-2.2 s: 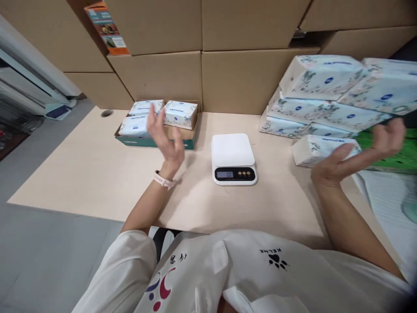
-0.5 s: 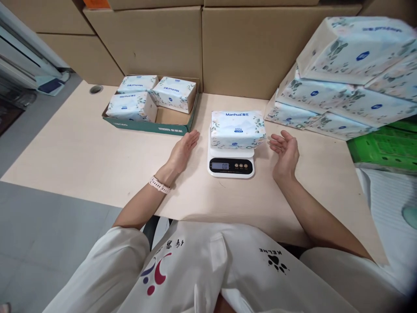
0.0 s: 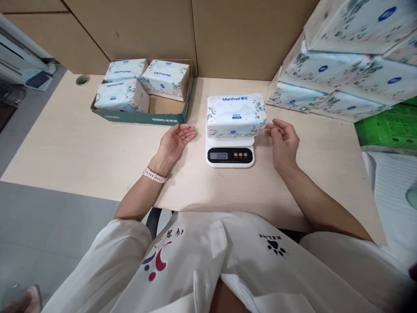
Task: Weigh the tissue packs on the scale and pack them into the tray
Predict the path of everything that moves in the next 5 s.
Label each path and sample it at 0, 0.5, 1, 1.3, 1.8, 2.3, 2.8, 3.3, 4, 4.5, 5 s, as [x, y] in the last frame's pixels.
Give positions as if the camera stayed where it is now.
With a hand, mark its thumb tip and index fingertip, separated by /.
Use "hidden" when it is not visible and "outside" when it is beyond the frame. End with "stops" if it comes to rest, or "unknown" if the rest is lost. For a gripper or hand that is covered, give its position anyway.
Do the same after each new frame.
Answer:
white floral tissue pack: [236, 115] [236, 115] [236, 115] [236, 115] [236, 115] [236, 115] [236, 115] [236, 115] [155, 74] [160, 99] [159, 97]
left hand: [178, 124]/[187, 127] [182, 125]/[186, 127] [183, 126]/[187, 127] [183, 126]/[187, 127] [183, 126]/[187, 127] [184, 126]/[188, 128] [185, 127]/[189, 128] [189, 123]/[195, 124] unknown
right hand: [271, 126]/[272, 121] [269, 128]/[266, 127] [268, 129]/[264, 128] [268, 128]/[264, 128] [269, 130]/[264, 128] [268, 130]/[263, 128] [269, 130]/[264, 128] [277, 123]/[270, 120] [173, 82]/[179, 61] [210, 91]/[208, 73] outside

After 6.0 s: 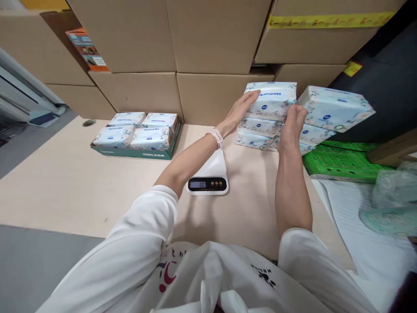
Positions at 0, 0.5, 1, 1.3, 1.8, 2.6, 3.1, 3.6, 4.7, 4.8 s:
white floral tissue pack: [270, 100] [210, 130] [208, 153] stops
left hand: [252, 95]/[262, 92] [188, 148]/[189, 125] [174, 154]/[172, 145] [167, 155]/[175, 152] [170, 157]/[178, 157] stops
right hand: [294, 105]/[290, 108] [242, 130]/[238, 137] [245, 150]/[238, 157] [250, 150]/[241, 157] [249, 151]/[239, 157] [250, 150]/[238, 158] [249, 151]/[237, 158] stops

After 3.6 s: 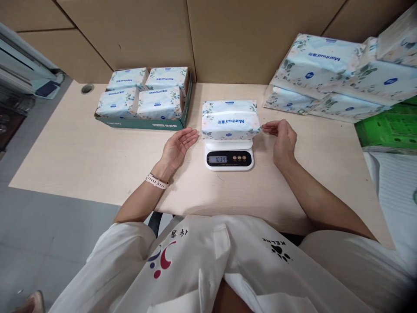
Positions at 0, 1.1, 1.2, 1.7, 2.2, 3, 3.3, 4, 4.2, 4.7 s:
white floral tissue pack: [230, 120] [230, 120] [230, 120] [230, 120] [212, 105] [156, 59] stops
white floral tissue pack: [317, 64] [317, 64] [317, 64] [317, 64] [317, 64] [317, 64] [317, 64] [240, 104] [232, 117] [232, 119]
left hand: [184, 130]/[190, 130] [184, 131]/[190, 130] [184, 131]/[190, 130] [187, 127]/[195, 125] [192, 128]/[193, 106] [149, 54]/[125, 26] [246, 42]/[253, 37] [211, 114]/[223, 106] [206, 133]/[212, 121] [177, 135]/[183, 132]
right hand: [286, 114]/[266, 126] [282, 116]/[266, 127] [281, 116]/[266, 127] [281, 121]/[265, 124] [231, 127]/[240, 93] [222, 93]/[227, 66] [336, 100]/[350, 80] [264, 124]/[265, 101] [255, 136]/[255, 117] [281, 122]/[268, 119]

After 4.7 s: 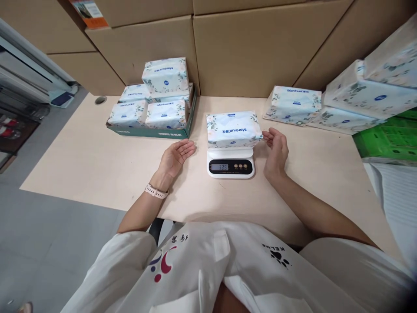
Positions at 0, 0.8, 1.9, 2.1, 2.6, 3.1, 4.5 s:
white floral tissue pack: [233, 129] [233, 129] [233, 129] [233, 129] [233, 129] [171, 87] [162, 93]
white floral tissue pack: [293, 105] [293, 105] [293, 105] [293, 105] [293, 105] [293, 105] [285, 99]
left hand: [181, 143]/[188, 141] [183, 144]/[188, 143] [185, 145]/[189, 143] [185, 145]/[189, 143] [206, 137]/[208, 127] unknown
right hand: [280, 132]/[268, 129] [278, 133]/[265, 134] [275, 136]/[261, 137] [275, 136]/[261, 137] [273, 131]/[261, 126] [191, 97]/[196, 79] [307, 111]/[292, 110]

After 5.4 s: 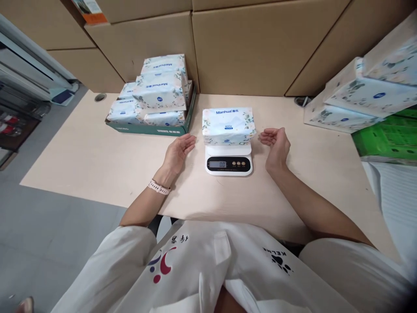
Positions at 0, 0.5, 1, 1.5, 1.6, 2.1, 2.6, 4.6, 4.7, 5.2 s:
white floral tissue pack: [228, 125] [228, 125] [228, 125] [228, 125] [228, 125] [228, 125] [156, 115] [110, 86] stops
white floral tissue pack: [394, 59] [394, 59] [394, 59] [394, 59] [394, 59] [394, 59] [394, 59] [253, 82] [236, 106] [232, 129]
left hand: [186, 138]/[189, 136] [186, 140]/[189, 138] [186, 140]/[190, 138] [185, 134]/[195, 132] [186, 133]/[197, 131] [189, 132]/[193, 124] [133, 114]/[139, 108] [224, 92]/[236, 89] [210, 118]/[215, 112] [192, 137]/[193, 136]
right hand: [287, 124]/[264, 132] [283, 125]/[261, 134] [281, 125]/[259, 134] [280, 128]/[259, 132] [278, 129]/[260, 129] [265, 134]/[264, 117] [176, 169]/[174, 122] [308, 73]/[286, 82] [273, 99]/[261, 108] [293, 122]/[267, 135]

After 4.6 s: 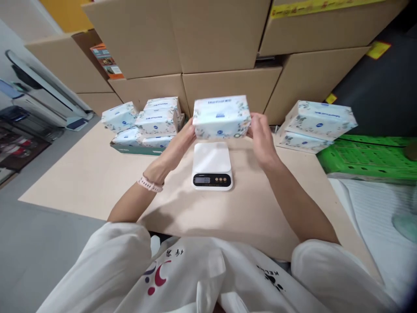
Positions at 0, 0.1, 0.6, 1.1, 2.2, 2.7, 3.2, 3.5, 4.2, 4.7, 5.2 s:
white floral tissue pack: [222, 117] [212, 133] [213, 150] [213, 150] [213, 150] [213, 150] [213, 150] [213, 150] [213, 150] [213, 150] [202, 149]
left hand: [198, 124]/[206, 122] [189, 141]/[196, 137] [182, 156]/[183, 156] [180, 157]/[183, 157] [182, 158]/[183, 158] [182, 159]/[184, 158] [183, 159]/[184, 158] [183, 159]/[184, 158] [183, 159]/[184, 158] [181, 154]/[186, 150] [181, 155]/[190, 146]
right hand: [254, 113]/[246, 117] [237, 128]/[233, 134] [261, 145]/[245, 155] [262, 145]/[245, 157] [257, 147]/[244, 158] [255, 145]/[243, 158] [252, 145]/[242, 159] [253, 145]/[242, 158] [254, 144]/[242, 158] [256, 148]/[250, 144] [216, 166]/[216, 152]

